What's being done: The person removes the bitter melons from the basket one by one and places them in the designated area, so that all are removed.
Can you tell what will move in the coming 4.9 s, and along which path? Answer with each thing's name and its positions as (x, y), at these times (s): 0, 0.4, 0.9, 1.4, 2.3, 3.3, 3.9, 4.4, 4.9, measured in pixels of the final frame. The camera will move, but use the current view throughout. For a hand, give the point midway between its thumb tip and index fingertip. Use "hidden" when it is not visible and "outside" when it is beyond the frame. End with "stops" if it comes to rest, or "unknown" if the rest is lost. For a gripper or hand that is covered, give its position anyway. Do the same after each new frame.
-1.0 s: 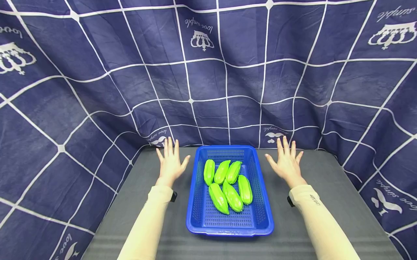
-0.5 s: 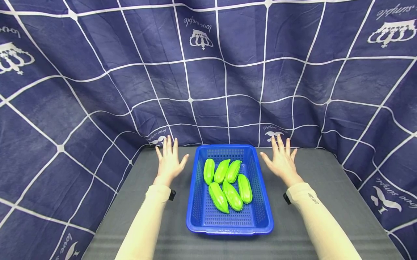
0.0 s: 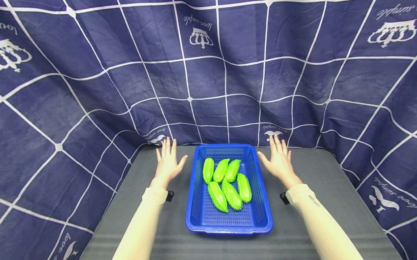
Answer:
left hand: (177, 148) (178, 152) (180, 154) (183, 158) (187, 170) (190, 175) stops
right hand: (265, 145) (261, 146) (253, 148) (245, 153) (238, 172) (239, 186) (239, 186) (238, 184) (239, 180)

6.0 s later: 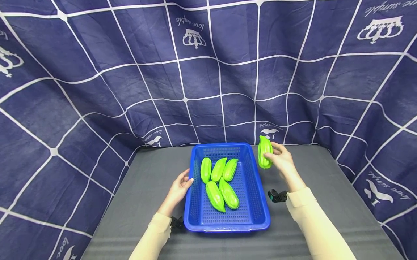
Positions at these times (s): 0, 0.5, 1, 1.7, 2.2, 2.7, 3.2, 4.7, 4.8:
green bitter melon: (265, 152) (273, 166) (274, 174) (271, 177) stops
right hand: (269, 149) (277, 163) (277, 172) (275, 174) (277, 172) (271, 158) (256, 153) (224, 181) (224, 183)

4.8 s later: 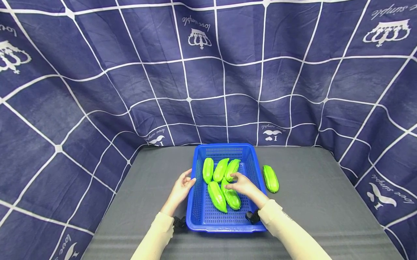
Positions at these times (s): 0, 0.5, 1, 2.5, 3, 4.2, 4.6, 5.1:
green bitter melon: (231, 196) (231, 196) (231, 195) (232, 177) (240, 168) (279, 162) (285, 169) (285, 176)
right hand: (227, 183) (229, 192) (229, 195) (231, 178) (240, 168) (281, 163) (288, 170) (289, 177)

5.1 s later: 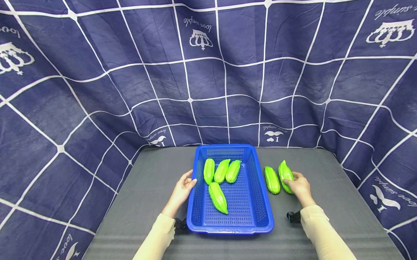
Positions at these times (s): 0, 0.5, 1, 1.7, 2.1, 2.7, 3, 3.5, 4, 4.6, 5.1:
right hand: (290, 179) (289, 181) (289, 182) (291, 177) (289, 169) (277, 161) (265, 158) (238, 165) (221, 175) (214, 192) (214, 196)

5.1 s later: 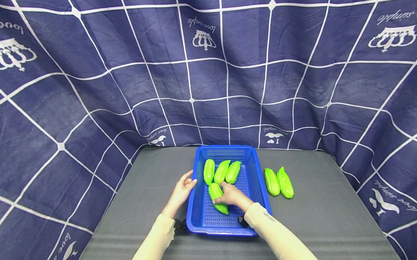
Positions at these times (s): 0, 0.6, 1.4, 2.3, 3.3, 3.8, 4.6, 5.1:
green bitter melon: (218, 199) (219, 198) (217, 192) (226, 172) (262, 160) (280, 162) (299, 173) (301, 181)
right hand: (214, 197) (216, 199) (215, 192) (225, 170) (263, 157) (282, 161) (304, 172) (306, 180)

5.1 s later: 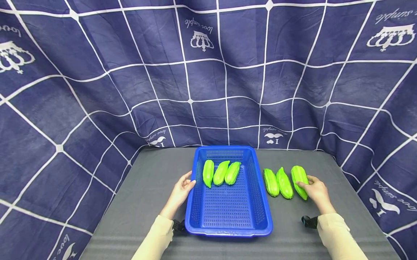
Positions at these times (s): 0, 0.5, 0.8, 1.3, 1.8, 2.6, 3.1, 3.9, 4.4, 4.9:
right hand: (306, 181) (304, 187) (304, 187) (304, 187) (307, 179) (287, 161) (271, 157) (248, 158) (238, 163) (233, 168)

